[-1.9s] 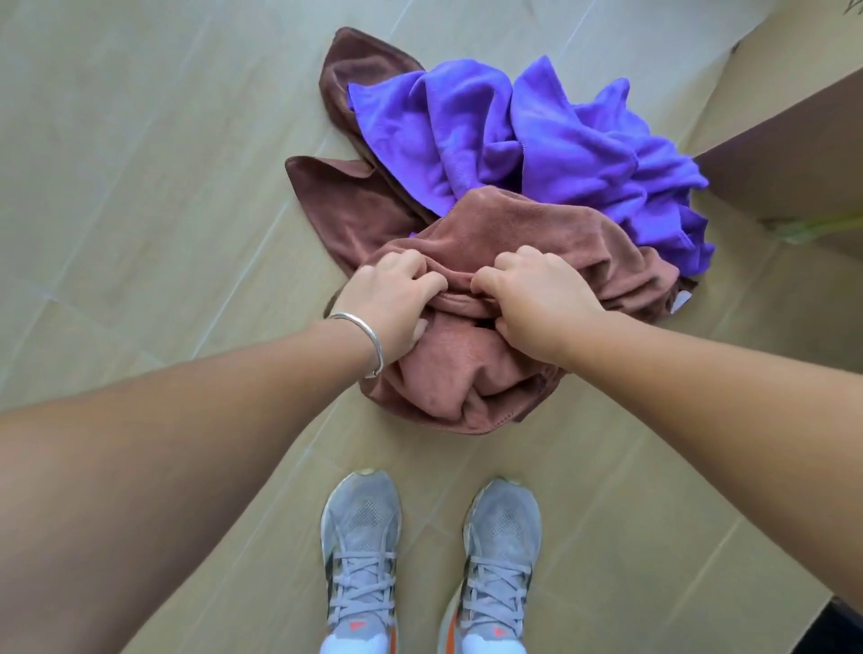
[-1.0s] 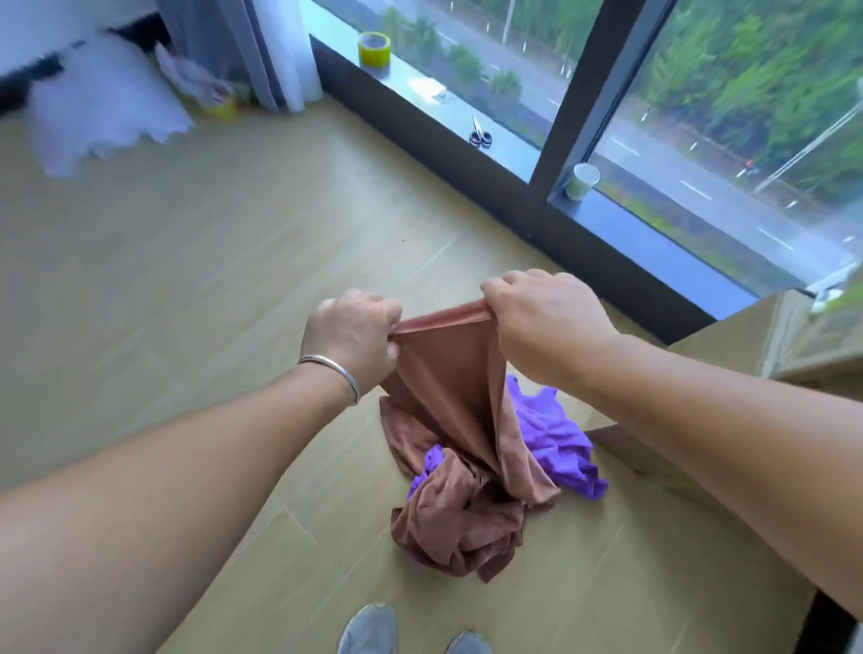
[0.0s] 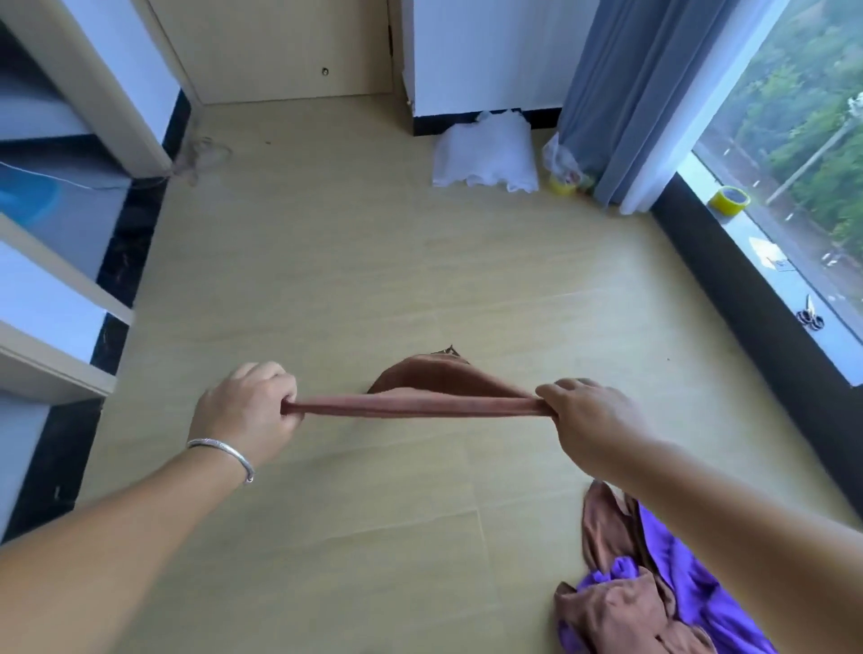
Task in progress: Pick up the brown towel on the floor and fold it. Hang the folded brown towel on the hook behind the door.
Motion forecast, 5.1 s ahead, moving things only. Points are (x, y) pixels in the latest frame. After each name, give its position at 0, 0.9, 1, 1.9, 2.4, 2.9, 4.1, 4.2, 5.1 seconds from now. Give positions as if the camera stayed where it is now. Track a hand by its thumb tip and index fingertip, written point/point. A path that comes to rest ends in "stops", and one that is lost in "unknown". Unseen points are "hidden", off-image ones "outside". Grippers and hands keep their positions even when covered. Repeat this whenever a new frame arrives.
brown towel: (431, 384) (339, 542) (337, 515) (311, 375) (356, 504) (374, 518) (383, 497) (382, 496) (352, 475)
left hand: (288, 418)/(280, 417) (237, 535)/(237, 536) (231, 487)/(235, 490) (175, 438)/(189, 433) (254, 614)/(262, 611) (295, 508)/(296, 500) (333, 565)/(349, 553) (327, 563)/(346, 547) (287, 464)/(279, 455)
right hand: (559, 400)/(539, 396) (456, 487)/(447, 495) (450, 441)/(441, 452) (440, 371)/(430, 374) (467, 573)/(457, 568) (445, 481)/(447, 488) (430, 544)/(422, 523) (434, 539)/(426, 531) (441, 431)/(429, 436)

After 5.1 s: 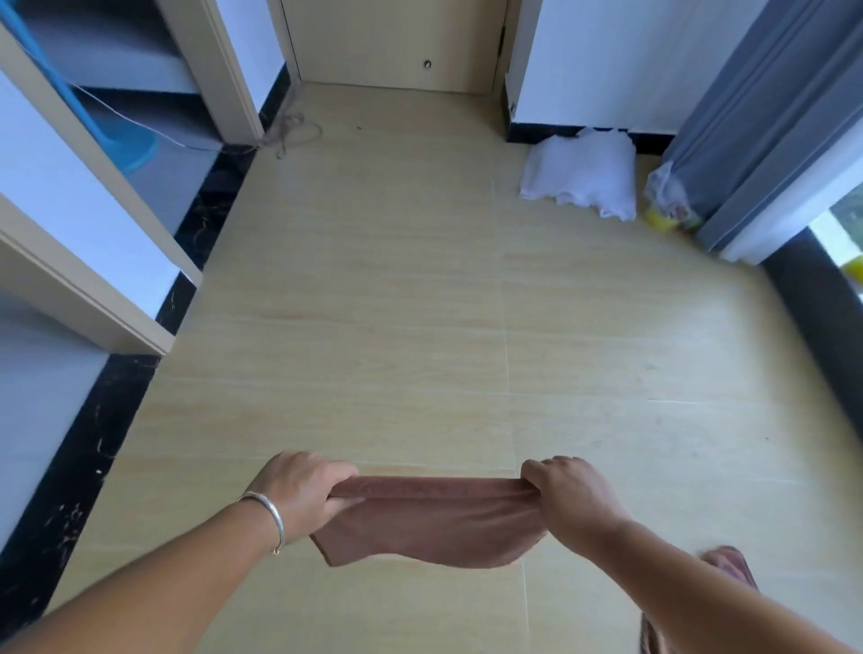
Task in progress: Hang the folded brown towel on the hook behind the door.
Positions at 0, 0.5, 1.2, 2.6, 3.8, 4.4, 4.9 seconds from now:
brown towel: (434, 519) (475, 271) hidden hidden outside outside outside
left hand: (361, 487)/(350, 472) (292, 183)/(299, 196) unknown
right hand: (550, 489)/(534, 492) (715, 247)/(678, 233) unknown

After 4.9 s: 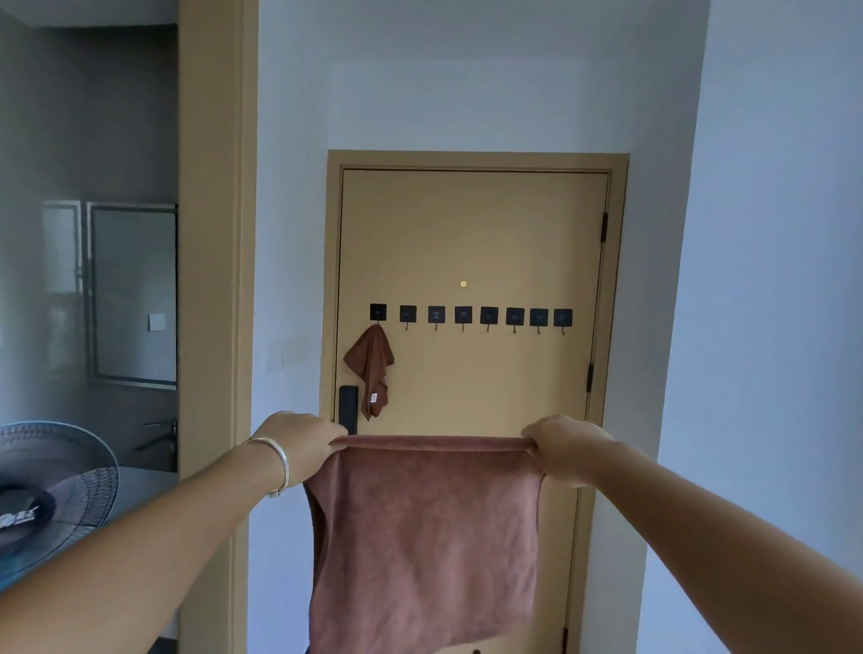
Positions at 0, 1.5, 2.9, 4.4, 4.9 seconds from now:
brown towel: (425, 539) (397, 400) (403, 353) stops
left hand: (342, 430)/(330, 450) (356, 354)/(357, 363) (389, 331)/(391, 324) (427, 325)/(433, 312) (483, 348)/(488, 329)
right hand: (537, 441)/(537, 457) (455, 359)/(450, 366) (428, 328)/(416, 318) (461, 330)/(459, 323) (517, 354)/(521, 342)

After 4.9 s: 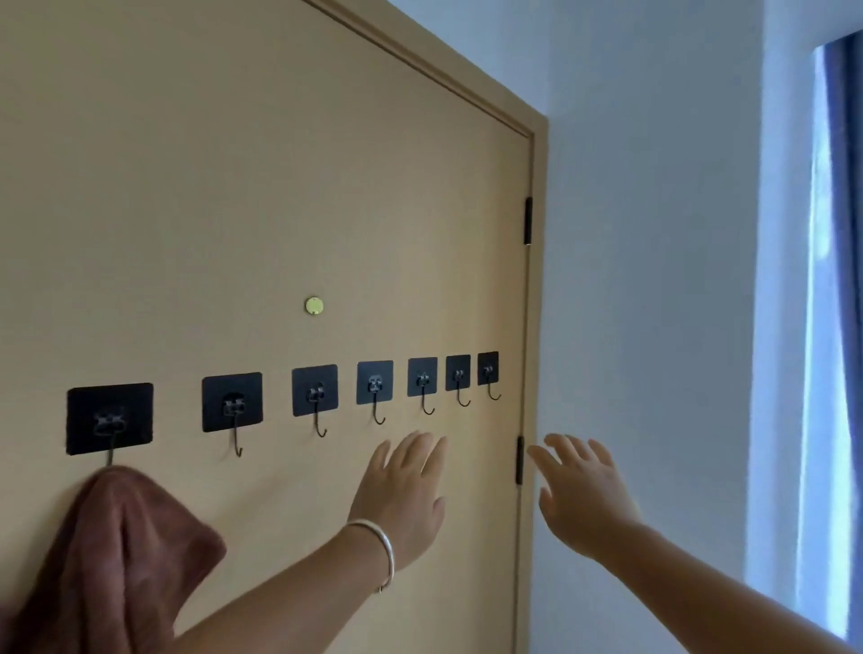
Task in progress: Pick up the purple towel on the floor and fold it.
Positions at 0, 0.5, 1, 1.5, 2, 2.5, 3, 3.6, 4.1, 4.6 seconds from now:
left hand: (444, 487)/(444, 428) (748, 516)/(741, 444) outside unknown
right hand: (539, 486)/(526, 447) outside outside unknown

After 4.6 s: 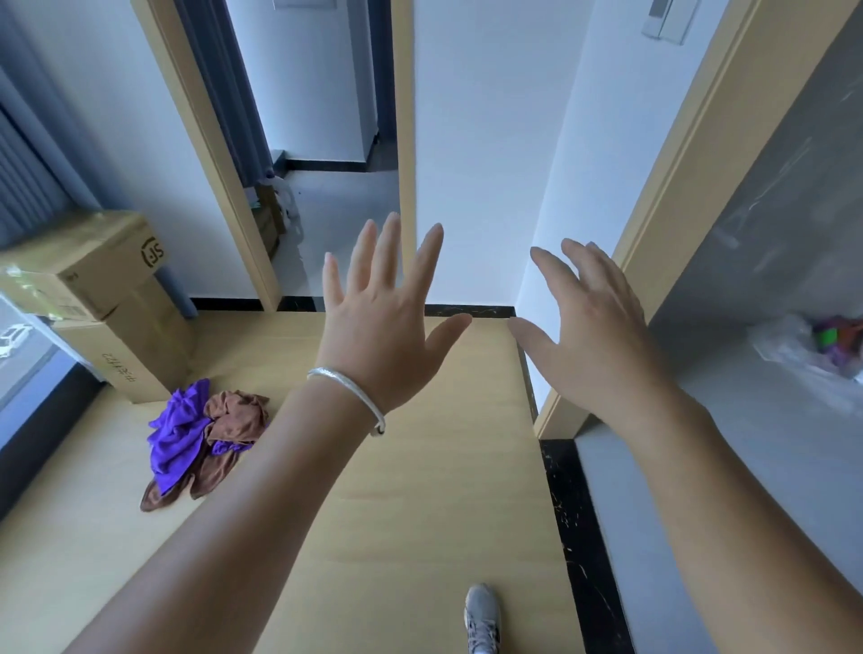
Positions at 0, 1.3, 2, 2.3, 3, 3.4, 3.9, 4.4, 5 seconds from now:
purple towel: (175, 453) (175, 453) (175, 453) (175, 453) (175, 453) (175, 453) (172, 454) (166, 446) (89, 421)
left hand: (466, 309)/(431, 221) (331, 132)/(302, 103) (200, 165)/(155, 154) (179, 194)/(132, 189) (109, 330)/(73, 335) (138, 424)/(115, 426) (187, 472)/(163, 470) (174, 452)/(164, 466) (53, 450)/(60, 452)
right hand: (516, 317)/(537, 251) (365, 138)/(362, 112) (222, 154)/(202, 137) (198, 173)/(173, 163) (133, 293)/(101, 291) (166, 391)/(147, 396) (199, 445)/(194, 445) (183, 429)/(180, 432) (66, 399)/(67, 401)

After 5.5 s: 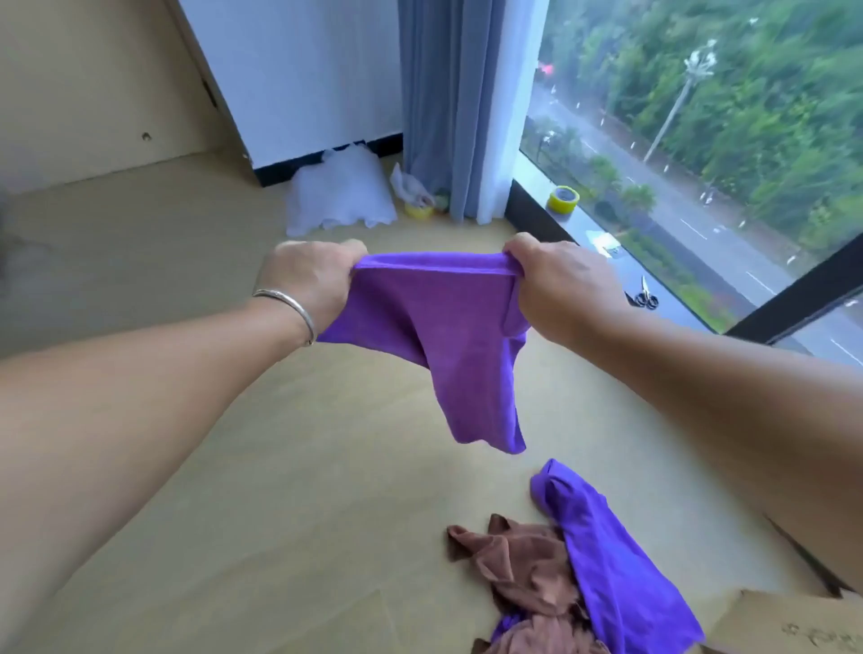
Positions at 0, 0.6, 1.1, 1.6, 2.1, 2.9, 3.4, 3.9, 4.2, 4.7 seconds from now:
purple towel: (452, 330) (152, 459) (195, 596) (95, 528) outside (213, 553) (248, 552) (282, 541) stops
left hand: (338, 264)/(350, 265) (27, 538)/(48, 510) outside outside outside outside (159, 540)/(162, 541) (271, 608)/(263, 574) (274, 637)/(265, 596) (227, 641)/(249, 604)
right hand: (536, 278)/(520, 267) (300, 450)/(286, 453) (314, 607)/(312, 616) (225, 389)/(217, 398) (135, 298)/(122, 307) (332, 573)/(322, 583) (310, 467)/(307, 466) (326, 568)/(312, 540) (335, 602)/(324, 554) (347, 569)/(335, 561)

